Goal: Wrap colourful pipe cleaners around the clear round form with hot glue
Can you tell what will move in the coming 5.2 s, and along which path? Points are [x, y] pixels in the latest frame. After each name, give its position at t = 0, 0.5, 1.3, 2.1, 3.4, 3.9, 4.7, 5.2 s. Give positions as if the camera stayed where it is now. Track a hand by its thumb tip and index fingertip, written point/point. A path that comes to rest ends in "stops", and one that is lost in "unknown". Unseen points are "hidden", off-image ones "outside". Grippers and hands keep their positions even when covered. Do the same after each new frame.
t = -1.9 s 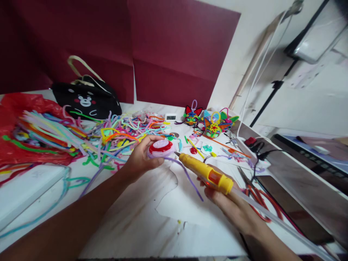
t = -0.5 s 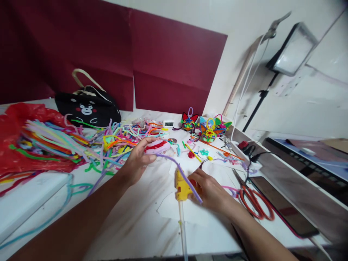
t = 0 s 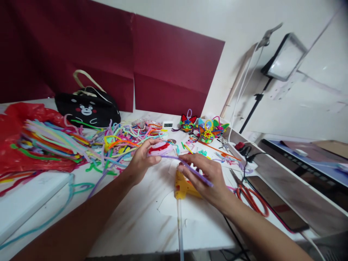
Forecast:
round form wrapped in red and lilac pipe cleaners: [160, 150] [163, 152] [167, 158] [168, 166] [171, 160] [170, 160] [161, 153] [158, 150]
lilac pipe cleaner: [188, 165] [189, 154] [189, 157] [189, 163] [188, 161] [186, 160] [177, 156] [174, 152]
left hand: [162, 158]/[160, 143] [165, 162]/[163, 145] [165, 168]/[169, 150] [163, 177]/[174, 156] [177, 172]/[174, 152] [174, 171]/[173, 152] [167, 160]/[166, 148] [165, 157]/[164, 145]
right hand: [180, 168]/[177, 161] [182, 153]/[181, 156] [179, 161]/[183, 160] [181, 169]/[182, 164] [177, 169]/[189, 160] [179, 163]/[184, 161] [184, 187]/[186, 178] [193, 196]/[186, 184]

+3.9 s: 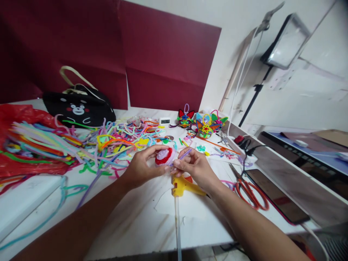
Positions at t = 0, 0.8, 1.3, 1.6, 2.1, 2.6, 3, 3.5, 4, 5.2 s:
yellow hot glue gun: [180, 186] [180, 186] [179, 183] [185, 171] [212, 156] [195, 169] [193, 170] [193, 171] [196, 167] [197, 166]
round form wrapped in red and lilac pipe cleaners: [165, 157] [155, 151] [152, 148] [150, 146] [155, 150] [158, 153] stops
lilac pipe cleaner: [181, 157] [172, 153] [169, 149] [167, 145] [173, 156] [166, 161] [165, 162] [165, 162] [167, 163] [168, 162]
left hand: [170, 169]/[168, 149] [161, 158]/[161, 145] [159, 155]/[158, 142] [157, 152]/[154, 140] [161, 160]/[159, 145] [162, 163]/[162, 146] stops
right hand: [173, 161]/[179, 158] [180, 185]/[183, 175] [191, 193]/[184, 181] [194, 183]/[189, 173] [215, 169]/[202, 162] [196, 184]/[193, 186] [194, 184]/[195, 188] [194, 184]/[199, 190] [197, 181]/[197, 185] [198, 180]/[193, 177]

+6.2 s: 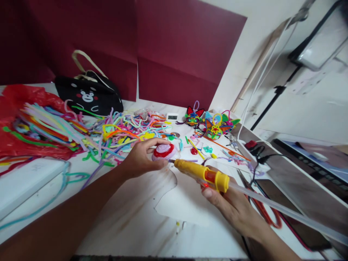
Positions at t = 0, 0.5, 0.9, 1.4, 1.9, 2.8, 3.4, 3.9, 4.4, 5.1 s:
yellow hot glue gun: [203, 175] [208, 168] [210, 166] [210, 167] [214, 167] [183, 178] [184, 185] stops
round form wrapped in red and lilac pipe cleaners: [164, 152] [164, 151] [165, 152] [165, 152] [164, 152] [161, 148] [165, 153] [168, 157] [168, 160] [170, 167]
lilac pipe cleaner: [171, 160] [174, 162] [176, 161] [176, 162] [177, 162] [180, 159] [178, 161] [177, 161] [177, 165] [177, 175]
left hand: [169, 163]/[169, 145] [170, 164]/[169, 145] [169, 164]/[170, 146] [169, 165]/[170, 145] [169, 164]/[169, 145] [165, 162]/[168, 142] [168, 166]/[171, 147] [168, 170]/[173, 149] [167, 173]/[175, 153] [165, 185]/[178, 154]
right hand: [203, 190]/[205, 195] [207, 182]/[207, 188] [208, 180]/[208, 186] [207, 181]/[208, 187] [212, 183]/[205, 180] [188, 183]/[188, 171] [187, 156]/[188, 160] [184, 153]/[185, 158] [182, 157]/[186, 158] [185, 165]/[182, 153]

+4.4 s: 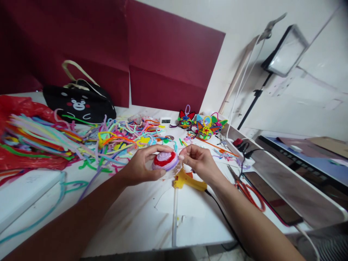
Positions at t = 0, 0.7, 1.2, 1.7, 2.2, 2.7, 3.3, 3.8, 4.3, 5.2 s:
yellow hot glue gun: [182, 179] [182, 179] [182, 179] [182, 179] [182, 179] [182, 179] [182, 179] [180, 177] [178, 176] [178, 164]
round form wrapped in red and lilac pipe cleaners: [165, 161] [168, 167] [169, 158] [166, 157] [166, 157] [167, 158] [157, 145] stops
lilac pipe cleaner: [173, 165] [174, 173] [174, 163] [174, 160] [174, 160] [174, 161] [162, 147] stops
left hand: [165, 173]/[171, 154] [164, 183]/[174, 155] [176, 169]/[173, 150] [172, 166]/[171, 149] [172, 166]/[171, 149] [171, 167]/[171, 151] [161, 151]/[160, 139] [162, 152]/[161, 141] [160, 151]/[159, 138] [161, 154]/[159, 139]
right hand: [177, 157]/[181, 157] [181, 163]/[177, 153] [178, 161]/[186, 153] [176, 164]/[182, 155] [178, 162]/[179, 166] [177, 162]/[179, 166] [190, 187]/[189, 175] [192, 186]/[189, 178] [194, 184]/[188, 175] [200, 182]/[194, 169]

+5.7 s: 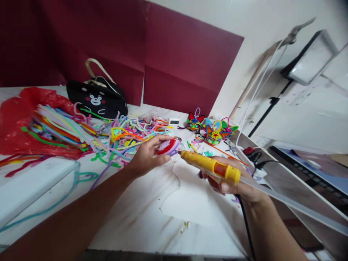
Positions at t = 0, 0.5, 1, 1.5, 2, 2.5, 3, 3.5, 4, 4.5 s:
lilac pipe cleaner: [173, 152] [174, 153] [174, 153] [174, 153] [174, 154] [174, 155] [175, 156] [175, 156] [175, 157] [175, 159]
left hand: [172, 157]/[173, 140] [172, 159]/[173, 141] [172, 157]/[173, 140] [172, 158]/[173, 141] [173, 160]/[173, 141] [172, 160]/[172, 142] [172, 161]/[173, 142] [172, 161]/[174, 143] [173, 162]/[174, 143] [173, 164]/[175, 144]
right hand: [219, 190]/[206, 176] [225, 189]/[207, 177] [223, 190]/[206, 178] [224, 187]/[211, 177] [224, 190]/[212, 178] [226, 187]/[218, 179] [226, 190]/[216, 181] [227, 188]/[219, 181] [227, 191]/[219, 182] [229, 190]/[220, 182]

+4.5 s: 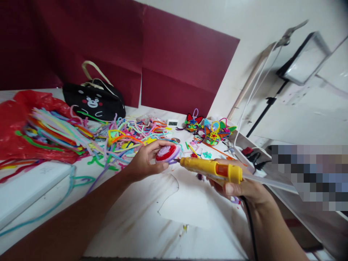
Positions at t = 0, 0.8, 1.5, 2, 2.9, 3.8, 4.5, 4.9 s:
yellow hot glue gun: [213, 169] [213, 173] [214, 172] [215, 171] [206, 165] [185, 186] stops
round form wrapped in red and lilac pipe cleaners: [168, 154] [170, 156] [169, 156] [169, 156] [164, 150] [173, 160] stops
lilac pipe cleaner: [173, 161] [173, 165] [174, 165] [174, 164] [169, 154] [181, 164] stops
left hand: [170, 166]/[173, 146] [171, 170]/[175, 149] [170, 169]/[175, 149] [169, 169]/[174, 149] [166, 161]/[169, 142] [177, 170]/[178, 152] stops
right hand: [226, 193]/[218, 184] [230, 197]/[218, 187] [228, 195]/[219, 186] [231, 192]/[219, 185] [204, 179]/[208, 169] [183, 172]/[191, 167] stops

